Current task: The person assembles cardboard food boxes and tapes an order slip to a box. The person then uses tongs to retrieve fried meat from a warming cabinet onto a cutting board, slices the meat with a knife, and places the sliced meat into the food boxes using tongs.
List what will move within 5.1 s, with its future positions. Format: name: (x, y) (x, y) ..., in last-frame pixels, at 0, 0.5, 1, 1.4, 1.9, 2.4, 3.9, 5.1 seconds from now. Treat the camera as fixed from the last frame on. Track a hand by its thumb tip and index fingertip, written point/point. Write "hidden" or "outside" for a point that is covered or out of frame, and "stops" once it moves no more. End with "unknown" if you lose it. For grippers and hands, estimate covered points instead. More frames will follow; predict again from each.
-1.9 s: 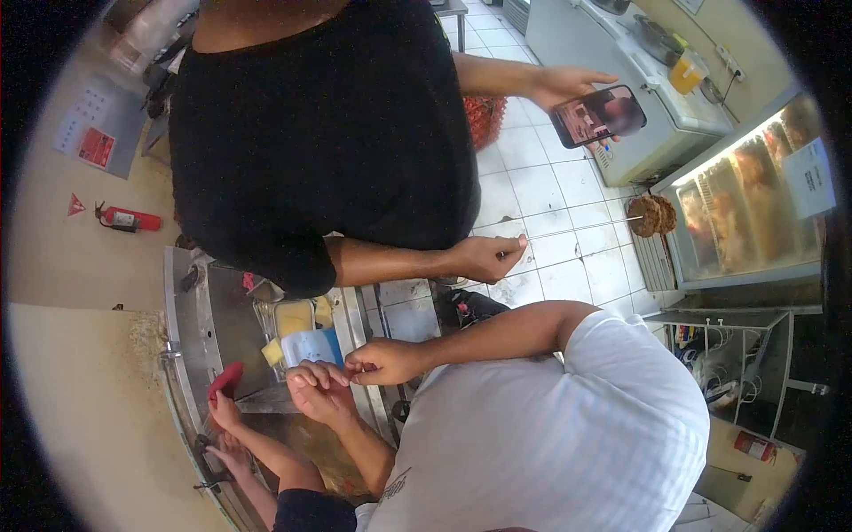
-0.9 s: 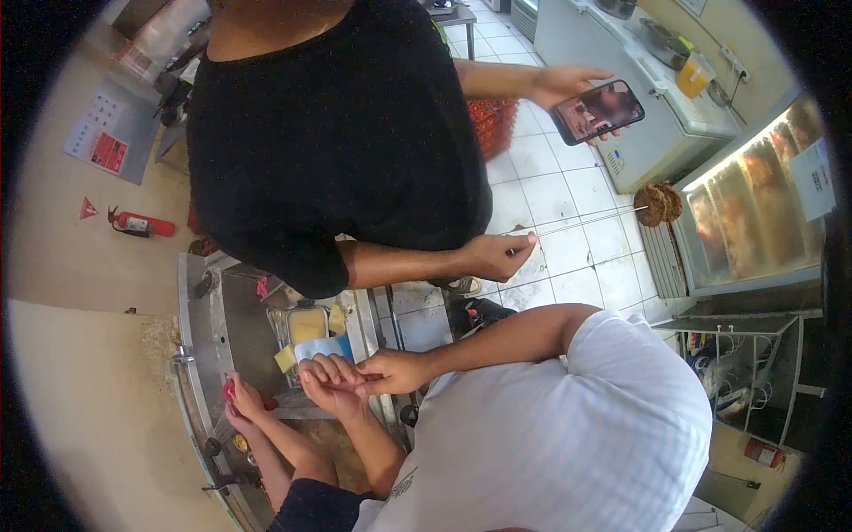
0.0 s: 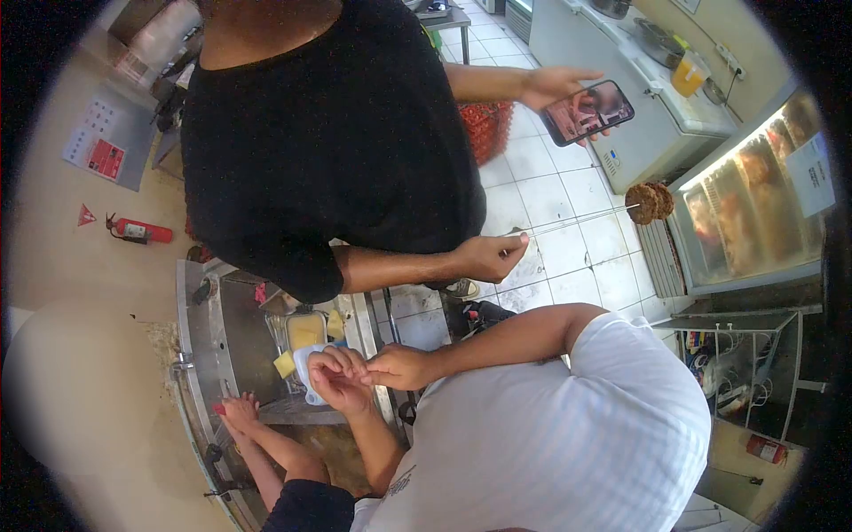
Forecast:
left hand: (309, 370)/(336, 369) (307, 382)/(335, 378) (271, 415)/(289, 413) (247, 396)/(256, 394) (237, 404)/(245, 400) (227, 392)/(231, 374) (232, 327)/(237, 315) (241, 363)/(244, 373)
right hand: (365, 383)/(376, 380) (370, 379)/(378, 383) (254, 356)/(262, 354) (176, 377)/(175, 368) (174, 343)/(176, 343) (202, 376)/(204, 381) (244, 322)/(242, 315) (188, 374)/(191, 371)

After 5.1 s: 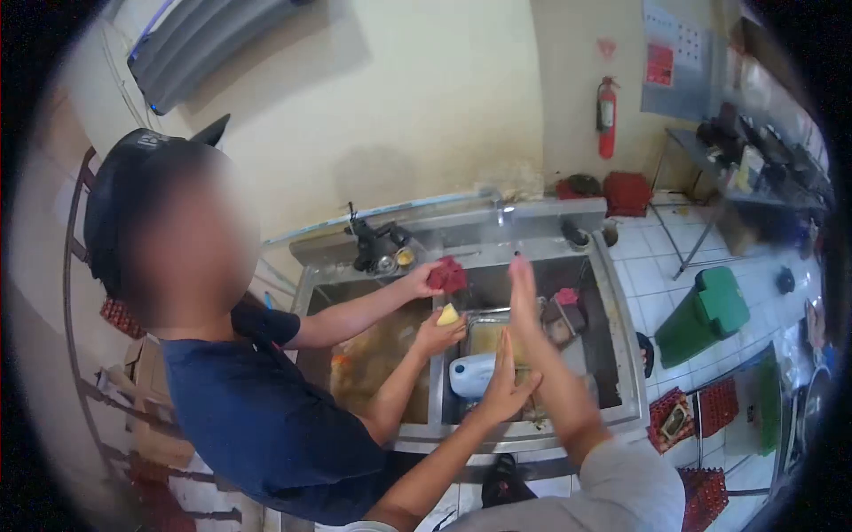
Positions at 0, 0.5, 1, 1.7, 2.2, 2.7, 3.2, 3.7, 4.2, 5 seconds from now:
left hand: (533, 365)/(519, 357) outside (429, 530)/(427, 527) unknown
right hand: (514, 263)/(513, 260) outside outside unknown

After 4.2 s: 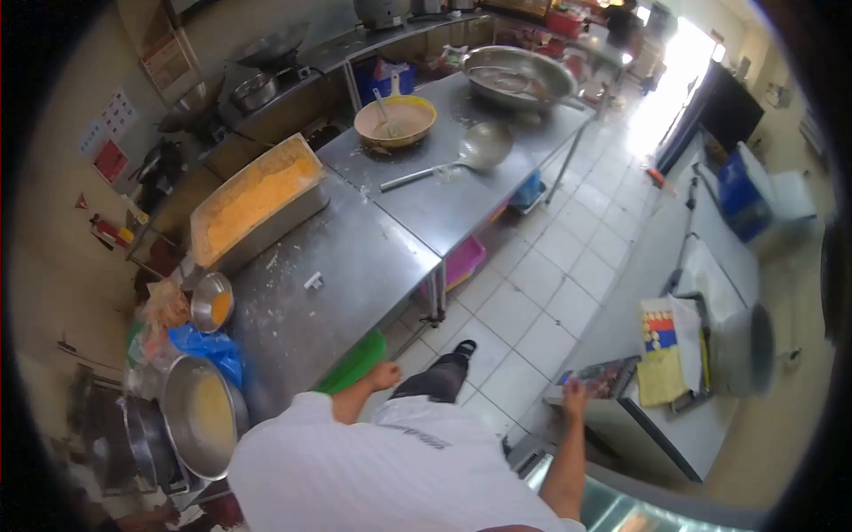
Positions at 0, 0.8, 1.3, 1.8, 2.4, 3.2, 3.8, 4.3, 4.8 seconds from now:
left hand: (401, 372)/(398, 376) (544, 235)/(537, 238) (558, 208)/(553, 212) (635, 117)/(631, 118) (616, 147)/(613, 151) (664, 111)/(663, 112) (636, 107)/(634, 108) (634, 74)/(632, 76) (633, 78)/(632, 80)
right hand: (566, 382)/(566, 381) (633, 248)/(629, 249) (659, 194)/(657, 195) (678, 189)/(675, 193) (684, 138)/(684, 141) (683, 146)/(682, 148) (672, 115)/(671, 118) (665, 104)/(666, 105) (665, 94)/(665, 95)

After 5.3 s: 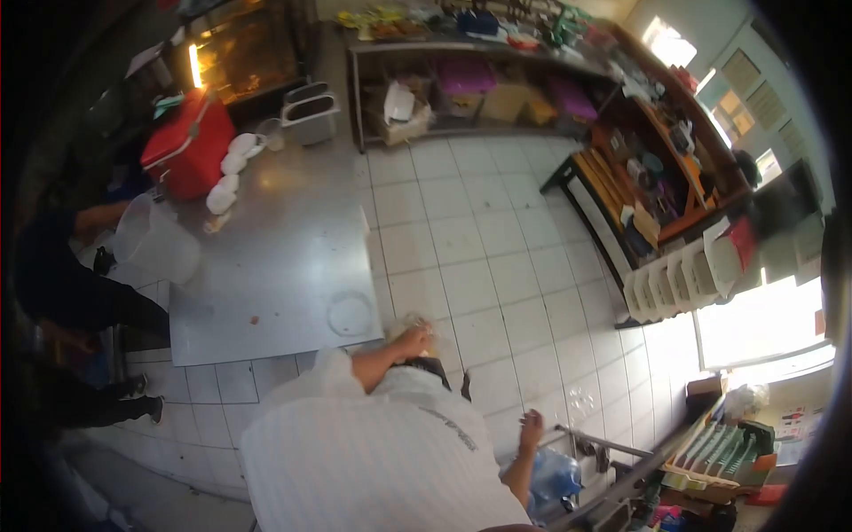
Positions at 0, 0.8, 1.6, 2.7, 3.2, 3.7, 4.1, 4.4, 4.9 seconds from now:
left hand: (428, 342)/(425, 346) (522, 242)/(523, 249) (512, 112)/(507, 114) (388, 53)/(393, 55) (419, 3)/(421, 6) outside outside outside outside
right hand: (529, 417)/(528, 414) (648, 248)/(646, 251) (570, 168)/(565, 174) (420, 20)/(411, 17) (420, 5)/(405, 7) (413, 2)/(396, 9) (385, 6)/(378, 13) outside/(398, 7) (404, 2)/(395, 11)

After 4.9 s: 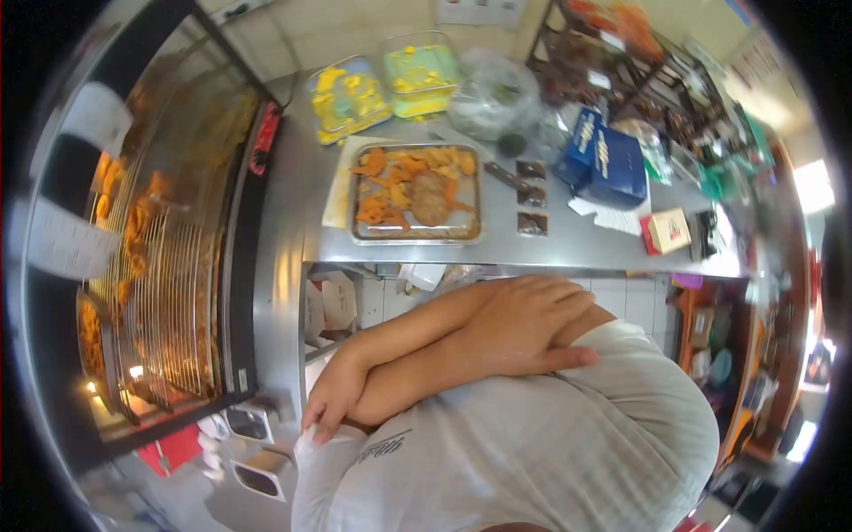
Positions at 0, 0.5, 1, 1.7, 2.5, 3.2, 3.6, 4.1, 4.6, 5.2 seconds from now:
blue and orange cardboard food box: (616, 170) (616, 170) (629, 169) (611, 166) (601, 161) (661, 153) (645, 234) (481, 311) (372, 388) (345, 348)
left hand: (590, 353)/(588, 294) (539, 342)/(540, 304) (651, 222)/(651, 207) (642, 204)/(652, 188) (641, 202)/(647, 185) (655, 181)/(654, 162) (678, 237)/(661, 192) (466, 410)/(438, 364) (344, 421)/(335, 412) (337, 397)/(317, 390)
right hand: (325, 449)/(312, 445) (436, 354)/(415, 339) (658, 190)/(660, 189) (639, 194)/(635, 196) (634, 194)/(626, 192) (712, 181)/(705, 172) (672, 221)/(658, 221) (491, 338)/(476, 326) (357, 416)/(359, 419) (330, 410)/(334, 408)

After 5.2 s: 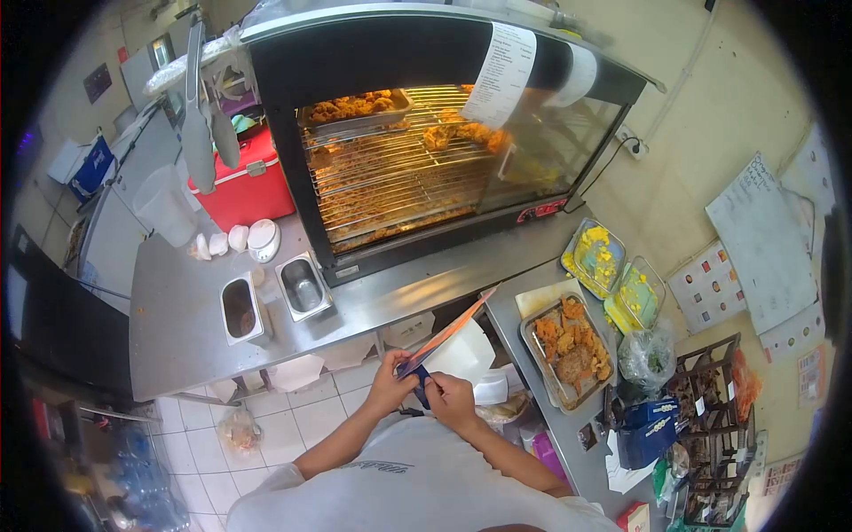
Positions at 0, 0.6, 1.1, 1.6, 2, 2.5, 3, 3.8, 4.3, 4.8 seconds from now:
blue and orange cardboard food box: (437, 362) (488, 346) (576, 291) (492, 239) (492, 239) (492, 239) (492, 239) hidden hidden hidden
blue and orange cardboard food box: (455, 346) (421, 331) (383, 283) (407, 273) (407, 273) (407, 273) (407, 273) hidden hidden hidden
left hand: (418, 378)/(409, 357) (394, 358)/(384, 342) (358, 303)/(352, 306) (363, 354)/(362, 352) (392, 329)/(399, 331) (596, 511)/(580, 514) outside outside unknown
right hand: (429, 381)/(427, 382) (460, 374)/(465, 366) (495, 314)/(509, 294) (450, 387)/(457, 360) (506, 467)/(518, 458) outside outside unknown

